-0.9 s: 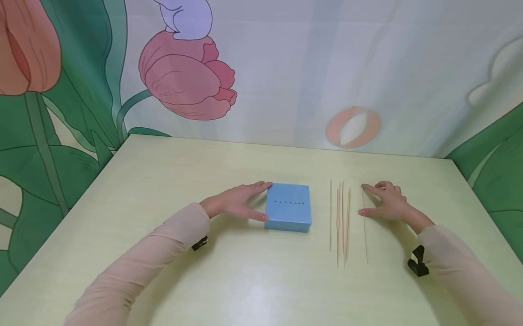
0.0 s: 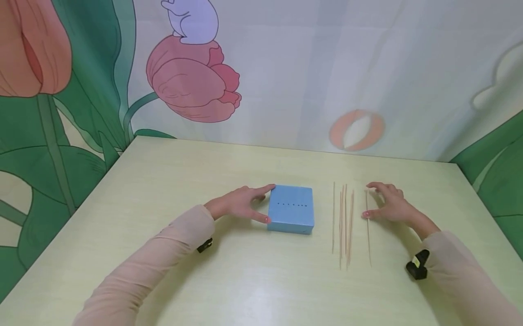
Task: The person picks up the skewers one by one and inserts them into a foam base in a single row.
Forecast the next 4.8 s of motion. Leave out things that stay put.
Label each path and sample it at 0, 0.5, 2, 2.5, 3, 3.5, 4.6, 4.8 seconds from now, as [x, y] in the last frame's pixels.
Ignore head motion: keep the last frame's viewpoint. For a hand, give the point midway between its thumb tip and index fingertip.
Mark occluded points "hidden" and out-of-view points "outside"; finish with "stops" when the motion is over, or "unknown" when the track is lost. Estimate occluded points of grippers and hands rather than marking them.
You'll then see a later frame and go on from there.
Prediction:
wooden skewer: [369, 226] [368, 229] [350, 189] [332, 185] [320, 172] [306, 166] [285, 173] [283, 176]
right hand: [356, 196] [360, 190] [346, 172] [332, 168] [316, 166] [300, 163] [281, 171] [279, 174]

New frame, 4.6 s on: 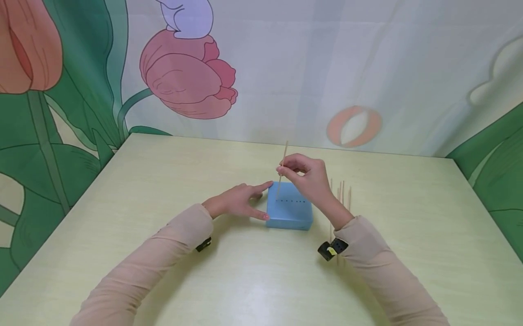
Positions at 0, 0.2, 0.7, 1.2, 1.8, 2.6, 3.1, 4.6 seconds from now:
right hand: [278, 168] [276, 171] [280, 174] [302, 184] [323, 194] [342, 194] [343, 195] [350, 191]

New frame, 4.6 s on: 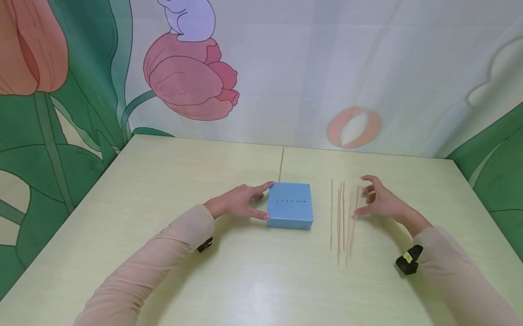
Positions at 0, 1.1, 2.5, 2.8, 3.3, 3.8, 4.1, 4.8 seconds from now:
wooden skewer: [354, 222] [350, 206] [325, 172] [315, 163] [299, 166] [292, 168] [287, 173] [287, 175]
right hand: [350, 191] [349, 173] [319, 165] [309, 164] [294, 164] [286, 166] [282, 170] [286, 177]

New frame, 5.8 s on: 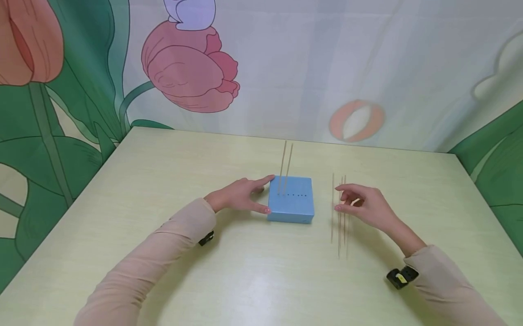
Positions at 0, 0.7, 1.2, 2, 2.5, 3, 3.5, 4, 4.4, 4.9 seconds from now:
wooden skewer: [349, 222] [349, 222] [349, 222] [350, 222] [350, 222] [352, 221] [355, 214] [355, 199] [352, 184] [338, 175]
right hand: [329, 196] [342, 201] [344, 198] [342, 198] [343, 197] [344, 196] [351, 186] [353, 168] [354, 160] [335, 161]

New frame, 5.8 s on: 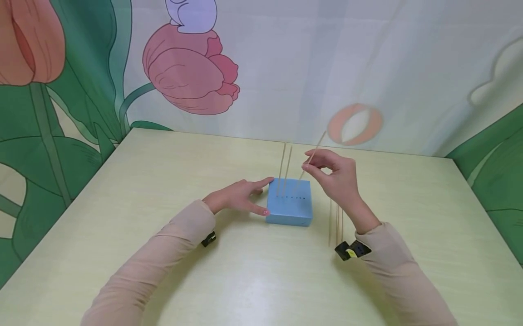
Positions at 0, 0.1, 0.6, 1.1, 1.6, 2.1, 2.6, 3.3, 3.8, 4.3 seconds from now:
wooden skewer: [310, 161] [306, 162] [296, 167] [291, 172] stops
right hand: [301, 161] [298, 161] [288, 166] [285, 173] [303, 177] [325, 186] [333, 192] [335, 187] [338, 191] [343, 184]

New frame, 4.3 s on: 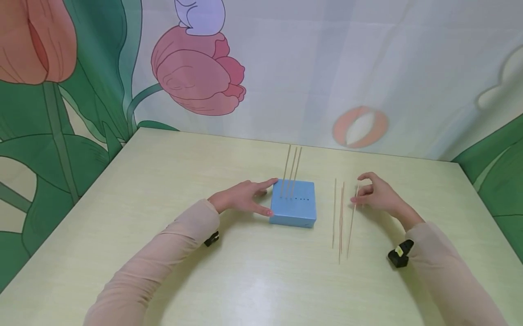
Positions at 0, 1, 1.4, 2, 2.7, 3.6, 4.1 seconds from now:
wooden skewer: [352, 221] [356, 203] [347, 189] [334, 170] [313, 164] [302, 172] [302, 174]
right hand: [347, 187] [352, 176] [346, 171] [329, 159] [310, 156] [297, 165] [297, 167]

